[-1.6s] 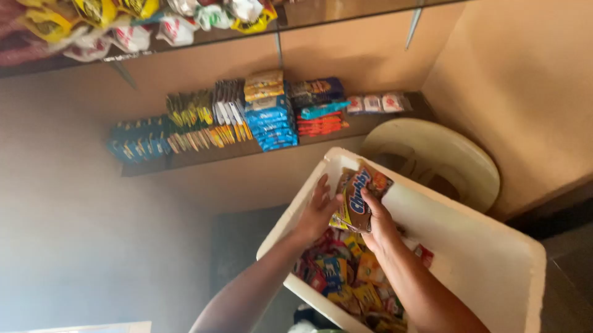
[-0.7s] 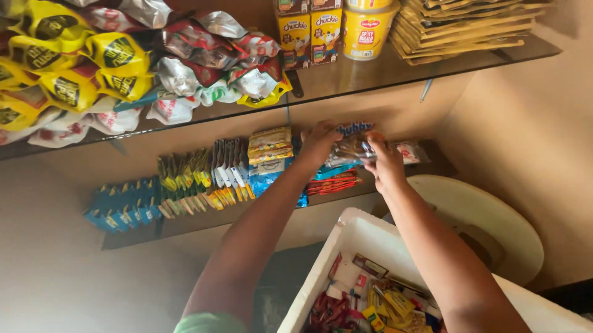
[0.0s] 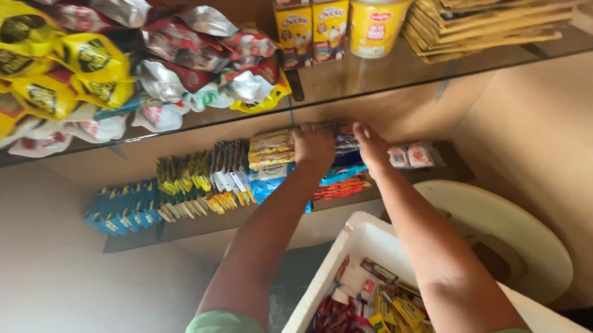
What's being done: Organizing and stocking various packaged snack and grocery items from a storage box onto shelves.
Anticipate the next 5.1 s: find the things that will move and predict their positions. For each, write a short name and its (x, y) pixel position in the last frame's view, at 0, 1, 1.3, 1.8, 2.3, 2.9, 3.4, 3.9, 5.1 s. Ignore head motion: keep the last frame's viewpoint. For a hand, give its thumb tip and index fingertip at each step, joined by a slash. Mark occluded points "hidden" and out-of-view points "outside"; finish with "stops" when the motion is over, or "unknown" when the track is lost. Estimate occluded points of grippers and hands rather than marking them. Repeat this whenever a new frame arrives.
brown Chubby candy bag: (339, 132) hidden hidden hidden hidden hidden hidden hidden (275, 319)
strip of yellow and pink Knorr sachets: hidden (410, 296) (410, 296) (410, 296) (410, 296) (410, 296) (418, 321) outside outside
orange sachet: (395, 317) (395, 317) (395, 317) (406, 321) outside outside stops
left hand: (326, 141)/(322, 134) (374, 309)/(368, 280) (364, 315)/(363, 305) (367, 301)/(366, 275) (374, 271)/(376, 267) (374, 332)/(370, 317) (375, 325)/(379, 306) (423, 332)/(421, 315) outside
right hand: (355, 126)/(360, 122) outside outside/(428, 328) outside outside outside outside outside/(416, 314) outside

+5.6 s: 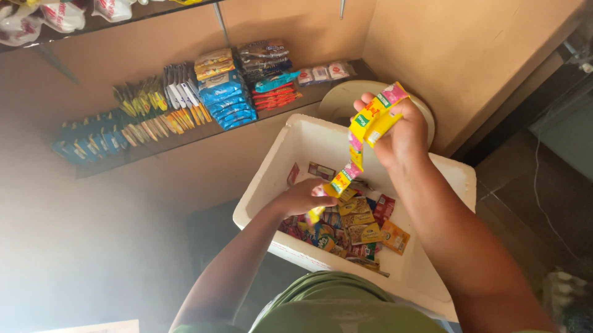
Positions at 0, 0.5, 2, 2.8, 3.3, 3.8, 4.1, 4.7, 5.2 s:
strip of yellow and pink Knorr sachets: (361, 134) (365, 124) (368, 125) (349, 152) (366, 136) (323, 145) (285, 144) (233, 28) (227, 5)
left hand: (335, 203)/(326, 183) (350, 163)/(343, 151) (350, 173)/(348, 166) (335, 121)/(324, 124) (365, 181)/(355, 142) (328, 171)/(304, 142) (280, 167)/(266, 141) (214, 53)/outside (211, 25)/outside
right hand: (390, 102)/(382, 91) (401, 91)/(393, 70) (363, 119)/(364, 99) (338, 164)/(336, 129) (372, 122)/(359, 118) (354, 132)/(322, 130) (307, 153)/(294, 119) (259, 55)/outside (240, 19)/outside

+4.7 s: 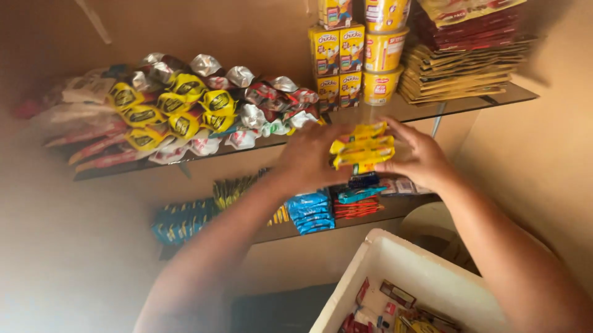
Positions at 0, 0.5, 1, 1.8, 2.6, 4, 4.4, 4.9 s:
strip of yellow and pink Knorr sachets: (363, 148) (346, 120) (348, 124) (353, 120) (350, 116) hidden hidden hidden
left hand: (348, 167)/(350, 123) (332, 135)/(334, 101) (331, 132)/(333, 115) (335, 121)/(331, 122) (327, 119)/(325, 117) outside outside/(445, 321) (439, 331)/(446, 315)
right hand: (378, 169)/(381, 116) (354, 132)/(358, 107) (353, 125)/(359, 97) (353, 135)/(352, 111) (351, 125)/(360, 106) outside outside outside

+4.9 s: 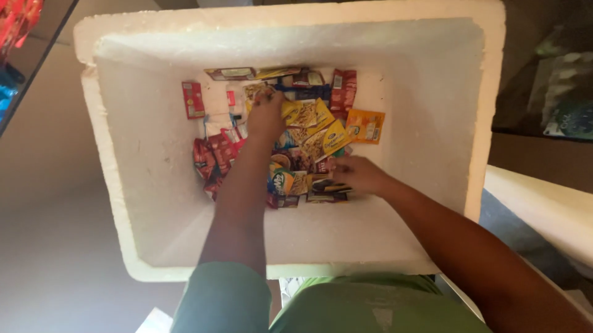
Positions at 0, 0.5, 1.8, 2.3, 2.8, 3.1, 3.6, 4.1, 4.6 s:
bunch of yellow oyster sauce sachets: (285, 106) (332, 127) (362, 143) (360, 139) (355, 145) (338, 140) (338, 124) (340, 131) (324, 113)
left hand: (284, 120)/(280, 98) (319, 141)/(333, 117) (365, 178)/(355, 111) (271, 109)/(263, 96) (266, 114)/(250, 105) (300, 120)/(289, 105) (310, 109)/(307, 96) (265, 85)/(266, 76) (319, 136)/(312, 130)
right hand: (331, 181)/(328, 171) (353, 102)/(329, 117) (356, 124)/(335, 119) (355, 135)/(344, 125) (347, 139)/(340, 119) (339, 114)/(330, 114) (340, 115)/(331, 113) (343, 124)/(324, 124) (330, 103)/(315, 99)

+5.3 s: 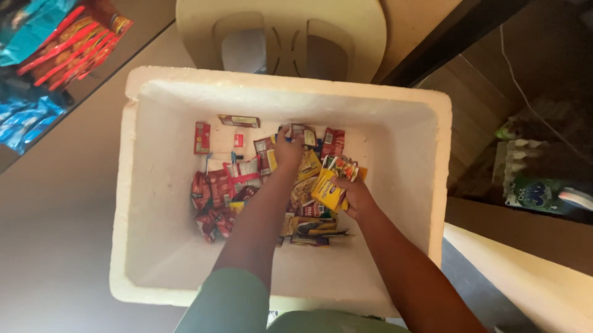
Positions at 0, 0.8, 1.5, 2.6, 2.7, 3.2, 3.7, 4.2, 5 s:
bunch of yellow oyster sauce sachets: (335, 183) (295, 204) (258, 252) hidden hidden hidden hidden hidden hidden
left hand: (302, 135)/(287, 129) (288, 246)/(295, 230) (240, 269)/(223, 237) unknown
right hand: (334, 177)/(333, 167) (306, 192)/(288, 186) (270, 268)/(261, 194) unknown

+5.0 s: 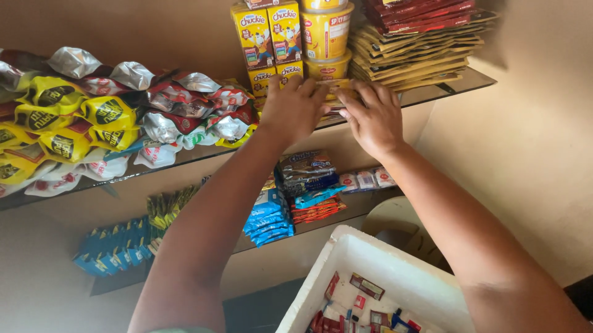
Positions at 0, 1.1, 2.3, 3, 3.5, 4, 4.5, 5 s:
strip of yellow and pink Knorr sachets: (264, 106) (264, 106) (294, 124) (284, 112) (278, 103) hidden hidden hidden
linked yellow sauce sachets: outside outside outside outside outside outside (398, 317) (407, 325)
left hand: (331, 111)/(329, 78) (334, 121)/(321, 90) (325, 123)/(326, 84) (323, 112)/(318, 74) (299, 146)/(306, 131) (373, 264)/(381, 252) (380, 318)/(384, 306) (394, 306)/(400, 289)
right hand: (345, 112)/(339, 91) (358, 98)/(351, 80) (291, 123)/(293, 120) (298, 119)/(297, 131) (313, 136)/(307, 147) (387, 259)/(382, 261) outside outside

